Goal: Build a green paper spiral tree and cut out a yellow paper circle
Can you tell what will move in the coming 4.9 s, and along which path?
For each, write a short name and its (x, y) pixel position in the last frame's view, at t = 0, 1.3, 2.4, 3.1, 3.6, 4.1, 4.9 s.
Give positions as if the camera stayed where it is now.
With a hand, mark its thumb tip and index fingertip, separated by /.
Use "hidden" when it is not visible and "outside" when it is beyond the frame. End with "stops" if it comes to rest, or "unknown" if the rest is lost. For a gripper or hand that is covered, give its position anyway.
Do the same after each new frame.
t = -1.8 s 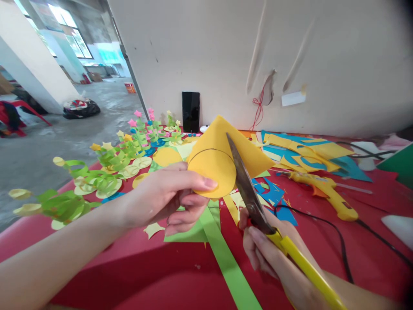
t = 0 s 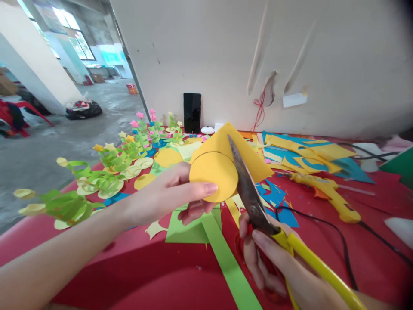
yellow paper circle: (214, 177) (215, 176) (220, 179) (216, 176) (213, 174) (210, 173) (206, 170)
yellow paper sheet with round cutout: (227, 145) (232, 146) (232, 147) (231, 147) (228, 146) (225, 146) (219, 146)
left hand: (219, 189)/(199, 212) (215, 183)/(195, 215) (219, 186)/(202, 220) (217, 184)/(197, 211) (212, 181)/(187, 205) (211, 179)/(186, 200) (208, 179)/(177, 188)
right hand: (246, 227)/(235, 237) (245, 235)/(232, 229) (246, 226)/(238, 227) (245, 225)/(240, 232) (246, 225)/(245, 239) unknown

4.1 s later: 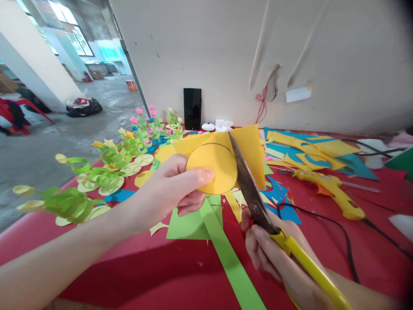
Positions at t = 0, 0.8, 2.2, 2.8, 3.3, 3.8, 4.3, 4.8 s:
yellow paper circle: (212, 169) (208, 166) (212, 177) (213, 179) (219, 172) (215, 169) (219, 177) (222, 178)
yellow paper sheet with round cutout: (227, 140) (220, 140) (219, 148) (219, 147) (227, 145) (226, 140) (220, 144) (219, 143)
left hand: (212, 175)/(186, 196) (209, 175)/(177, 184) (209, 185)/(182, 188) (211, 186)/(187, 198) (234, 181)/(222, 206) (227, 180)/(205, 214) (231, 189)/(214, 219) (234, 188)/(217, 220)

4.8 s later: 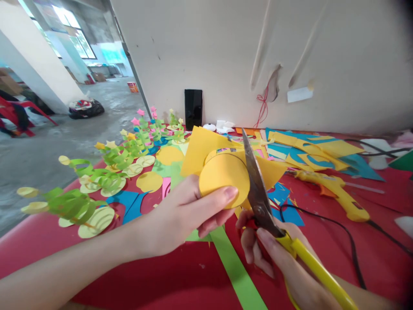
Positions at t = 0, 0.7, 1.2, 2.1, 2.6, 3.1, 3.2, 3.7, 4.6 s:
yellow-handled scissors: (268, 224) (269, 224) (268, 225) (261, 220) (263, 221) (263, 221) (262, 225) stops
yellow paper circle: (224, 180) (219, 177) (216, 174) (211, 173) (210, 175) (207, 175) (207, 176) (209, 187) (205, 169)
yellow paper sheet with round cutout: (221, 145) (222, 145) (216, 141) (211, 140) (210, 139) (207, 139) (207, 141) (203, 150) (242, 173)
left hand: (236, 190)/(219, 222) (230, 188)/(203, 218) (225, 188)/(198, 212) (217, 184)/(185, 201) (215, 188)/(182, 204) (212, 188)/(176, 203) (212, 189)/(177, 201) (211, 198)/(174, 205) (206, 177)/(176, 193)
right hand: (252, 226)/(239, 231) (250, 224)/(239, 231) (250, 226)/(244, 238) (248, 225)/(235, 226) (248, 223)/(243, 237) (245, 224)/(244, 240) (247, 234)/(235, 232) (246, 230)/(241, 239) (247, 237)/(234, 230)

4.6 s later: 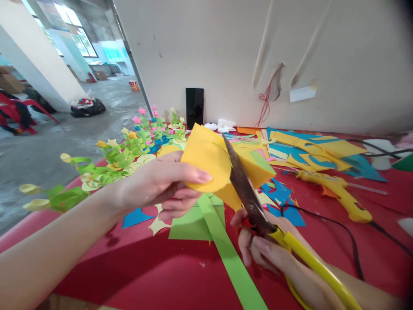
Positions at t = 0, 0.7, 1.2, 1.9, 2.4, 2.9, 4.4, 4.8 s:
yellow-handled scissors: (261, 224) (290, 193) (291, 186) (304, 197) (266, 219) (270, 214) (286, 227) (283, 227)
yellow paper circle: (206, 168) (234, 239) (247, 217) (217, 161) (202, 139) (224, 168) (239, 183) (233, 180)
yellow paper sheet with round cutout: (244, 172) (246, 269) (256, 249) (233, 166) (218, 154) (215, 151) (227, 142) (226, 141)
left hand: (207, 176)/(177, 191) (232, 255)/(207, 253) (246, 223)/(221, 238) (212, 166)/(193, 189) (200, 147)/(185, 179) (225, 169)/(194, 209) (235, 186)/(200, 243) (236, 181)/(193, 234)
right hand: (248, 237)/(235, 229) (252, 221)/(260, 197) (260, 212)/(262, 191) (277, 233)/(261, 224) (255, 227)/(238, 236) (254, 224)/(249, 244) (264, 228)/(247, 228) (260, 234)/(252, 236)

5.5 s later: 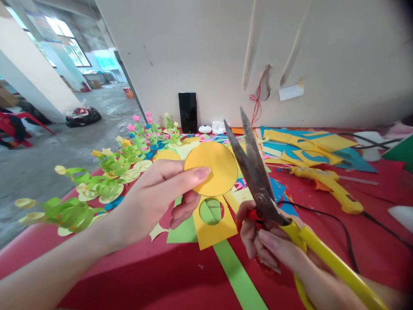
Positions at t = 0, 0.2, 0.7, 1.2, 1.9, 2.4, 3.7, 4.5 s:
yellow-handled scissors: (272, 214) (267, 219) (268, 218) (268, 219) (270, 218) (258, 212) (245, 219) (245, 219)
yellow paper circle: (211, 169) (216, 174) (216, 174) (216, 176) (216, 176) (218, 177) (244, 210) (238, 196)
left hand: (208, 172)/(181, 215) (215, 175)/(184, 219) (215, 178)/(185, 223) (214, 177)/(181, 225) (213, 178)/(182, 225) (216, 178)/(189, 222) (234, 195)/(238, 222) (240, 194)/(235, 207)
right hand: (250, 224)/(236, 223) (247, 227)/(235, 226) (248, 223)/(236, 223) (252, 220)/(242, 231) (248, 218)/(245, 231) (250, 203)/(244, 200) (272, 211)/(267, 227) (249, 193)/(249, 199)

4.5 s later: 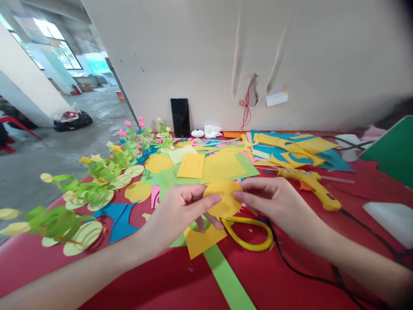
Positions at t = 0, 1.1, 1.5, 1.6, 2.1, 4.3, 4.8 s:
yellow paper circle: (223, 199) (224, 186) (227, 197) (227, 201) (221, 207) (137, 194) (137, 194)
white round case: (197, 133) (197, 133) (197, 133) (197, 133) (197, 133) (196, 130) (192, 167)
left hand: (225, 197)/(221, 209) (218, 191)/(207, 205) (221, 202)/(218, 222) (222, 206)/(215, 228) (220, 209)/(218, 211) unknown
right hand: (234, 196)/(234, 201) (242, 181)/(244, 179) (232, 195)/(232, 186) (230, 197)/(231, 190) (225, 204)/(224, 202) (193, 133)/(195, 129) (186, 170)/(188, 166)

